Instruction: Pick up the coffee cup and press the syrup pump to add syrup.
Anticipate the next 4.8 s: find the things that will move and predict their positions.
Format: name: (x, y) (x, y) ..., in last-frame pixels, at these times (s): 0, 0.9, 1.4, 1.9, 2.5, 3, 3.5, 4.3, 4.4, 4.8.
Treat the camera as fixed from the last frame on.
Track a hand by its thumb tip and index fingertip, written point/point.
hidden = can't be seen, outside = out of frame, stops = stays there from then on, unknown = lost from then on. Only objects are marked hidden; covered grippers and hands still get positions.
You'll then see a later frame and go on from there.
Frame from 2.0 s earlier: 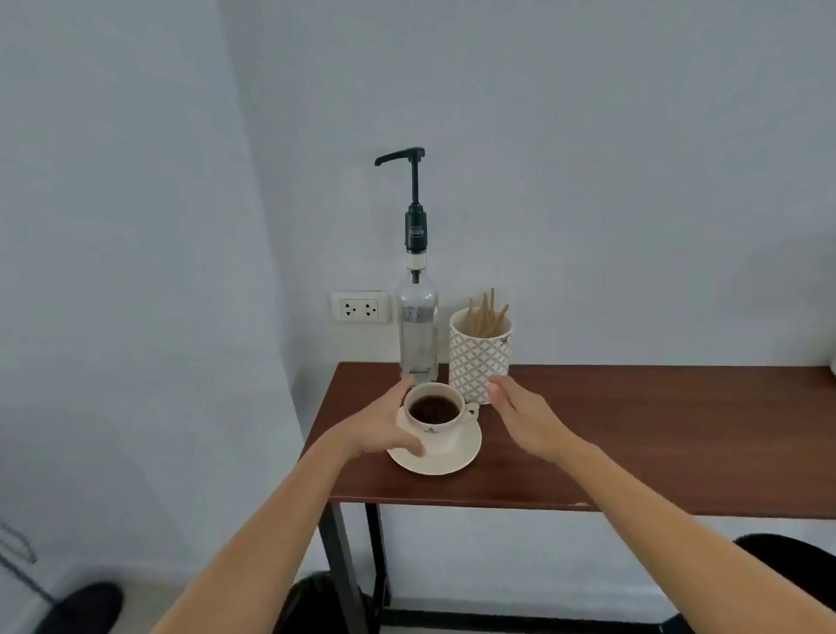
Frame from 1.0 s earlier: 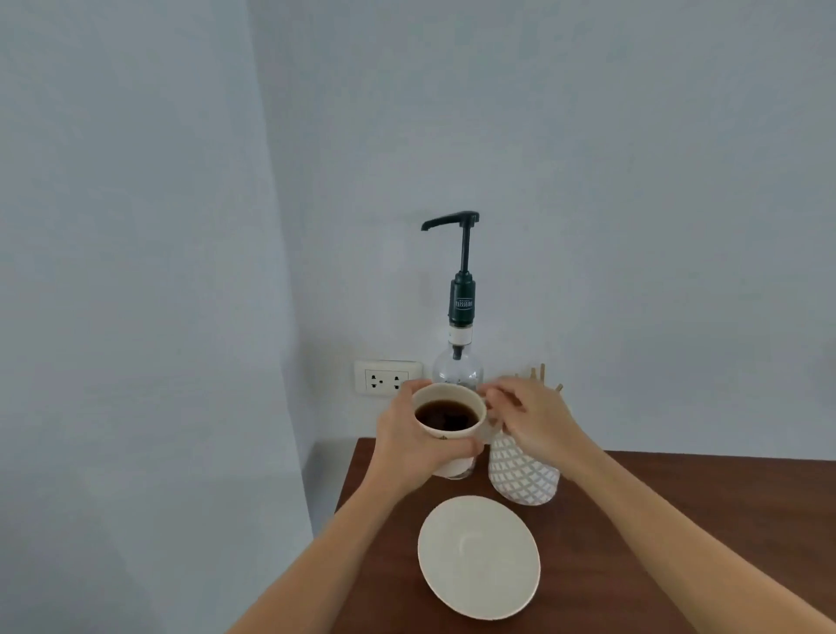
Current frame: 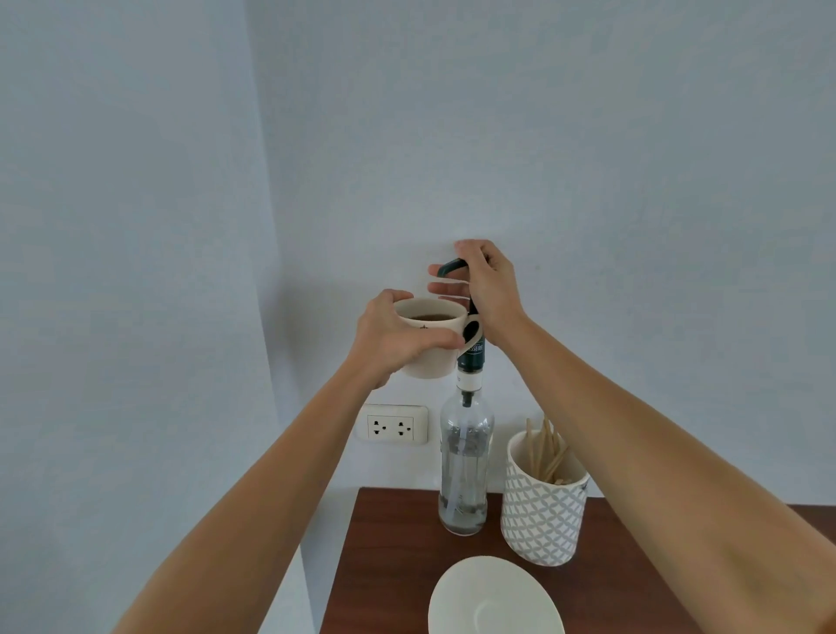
right hand: (457, 250)/(454, 258) (466, 262)/(456, 271) (466, 266)/(455, 275) (468, 271)/(459, 282) (460, 256)/(455, 268) (464, 259)/(456, 269) (465, 263)/(457, 272) (465, 274)/(461, 283) (465, 274)/(462, 285) (476, 233)/(480, 257)

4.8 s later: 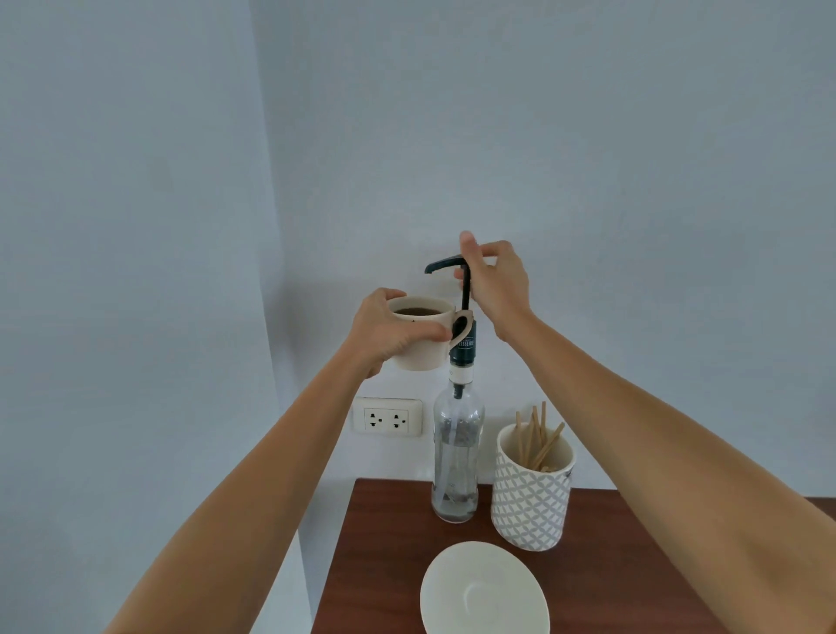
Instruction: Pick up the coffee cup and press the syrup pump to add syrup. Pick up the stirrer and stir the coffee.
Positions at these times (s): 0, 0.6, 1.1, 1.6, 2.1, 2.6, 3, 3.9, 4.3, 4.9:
white coffee cup: (421, 331) (462, 454) (492, 560) (495, 565) (487, 583) stops
wooden stirrer: hidden hidden hidden (559, 451) (559, 451) (539, 444) (558, 410) (505, 562) (491, 557) (499, 568)
left hand: (454, 329)/(413, 296) (500, 482)/(453, 412) (519, 610)/(483, 522) (521, 620)/(483, 525) (521, 623)/(468, 530) (523, 614)/(480, 532) (521, 616)/(491, 537) (524, 620)/(472, 532) stops
right hand: (467, 234)/(471, 257) (507, 418)/(477, 435) (532, 531)/(504, 544) (533, 542)/(506, 547) (573, 430)/(578, 440) (530, 420)/(549, 435) (559, 375)/(564, 389) (505, 510)/(507, 515) (495, 506)/(498, 511) (494, 507)/(496, 512)

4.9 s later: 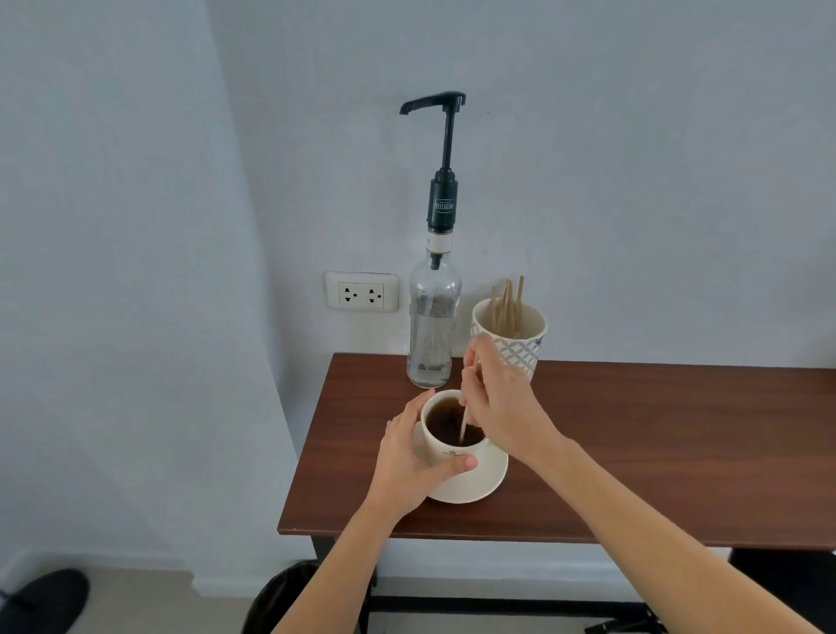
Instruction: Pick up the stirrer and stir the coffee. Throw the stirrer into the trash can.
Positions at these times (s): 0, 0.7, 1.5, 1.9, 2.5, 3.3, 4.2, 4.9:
wooden stirrer: (466, 405) (450, 392) (475, 396) (462, 400) (462, 402) (464, 395) (507, 394) (387, 427)
left hand: (486, 456)/(446, 389) (487, 455)/(447, 388) (487, 458)/(447, 388) (486, 457)/(443, 389) (485, 457)/(444, 390) (483, 457)/(443, 390) (484, 453)/(445, 393) (216, 422)/(213, 403)
right hand: (465, 366)/(467, 369) (453, 360)/(454, 364) (468, 353)/(466, 355) (464, 359)/(462, 362) (463, 358)/(462, 361) (465, 354)/(464, 359) (515, 351)/(519, 353) (461, 398)/(460, 400)

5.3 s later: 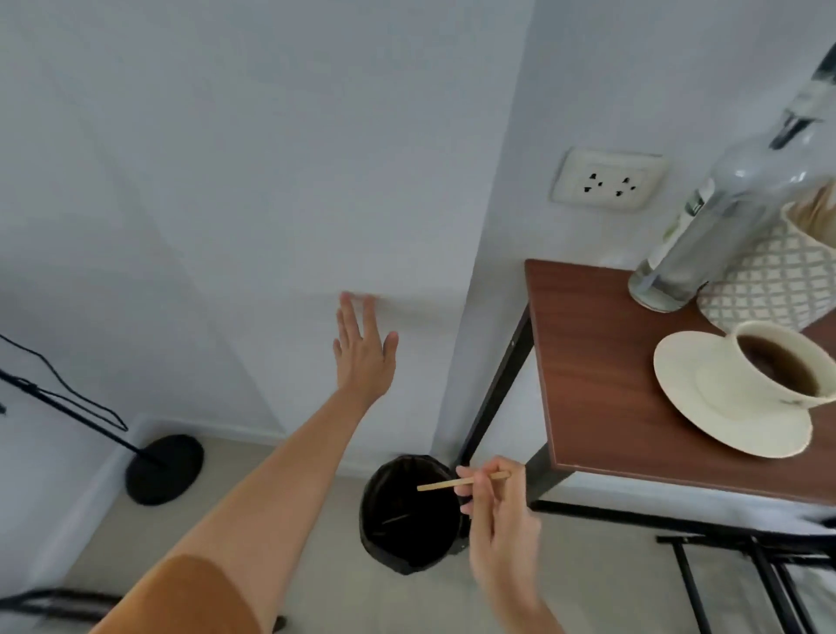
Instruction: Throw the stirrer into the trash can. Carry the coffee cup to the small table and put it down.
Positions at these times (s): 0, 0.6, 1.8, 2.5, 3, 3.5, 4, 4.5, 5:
white coffee cup: (767, 373) (767, 373) (767, 373) (794, 462) (785, 513) outside hidden hidden hidden
white saucer: (730, 395) (730, 395) (706, 402) (729, 473) (708, 512) outside hidden hidden hidden
wooden stirrer: (462, 481) (403, 489) hidden hidden hidden hidden hidden hidden hidden
left hand: (392, 331)/(364, 299) (394, 336)/(364, 303) (713, 421)/(664, 369) (718, 493)/(678, 425) (711, 566)/(689, 504) outside unknown
right hand: (483, 470)/(477, 470) (455, 495)/(459, 478) (799, 430)/(786, 403) (790, 520)/(813, 467) (799, 560)/(797, 488) outside unknown

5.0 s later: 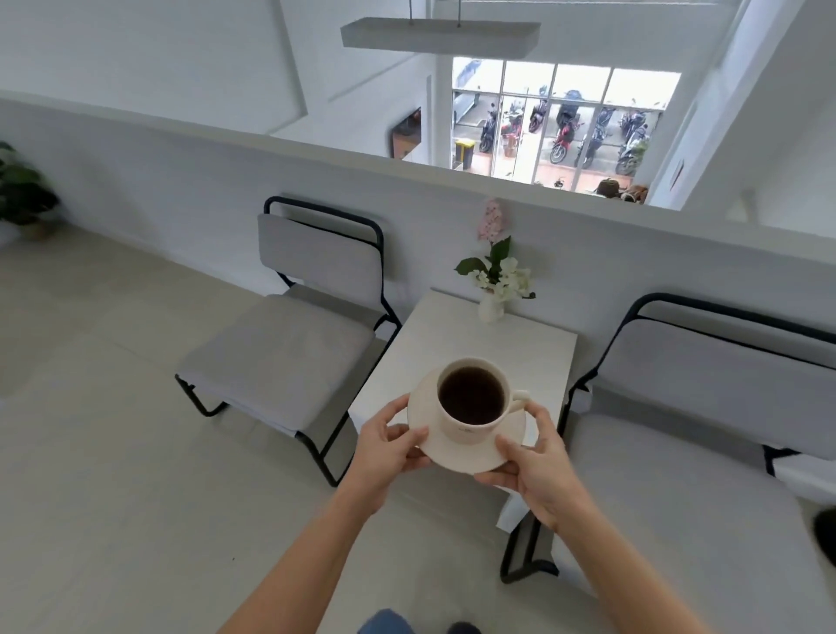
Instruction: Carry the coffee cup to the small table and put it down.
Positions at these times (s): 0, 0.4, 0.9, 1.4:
white coffee cup: (472, 399) (456, 355) (458, 374) (461, 397)
white saucer: (466, 421) (449, 366) (452, 377) (457, 398)
left hand: (428, 431)/(418, 397) (420, 366)/(417, 344) (431, 373)/(431, 359) (438, 395)/(437, 383)
right hand: (497, 439)/(507, 401) (464, 382)/(485, 361) (459, 384)/(483, 375) (468, 410)/(484, 396)

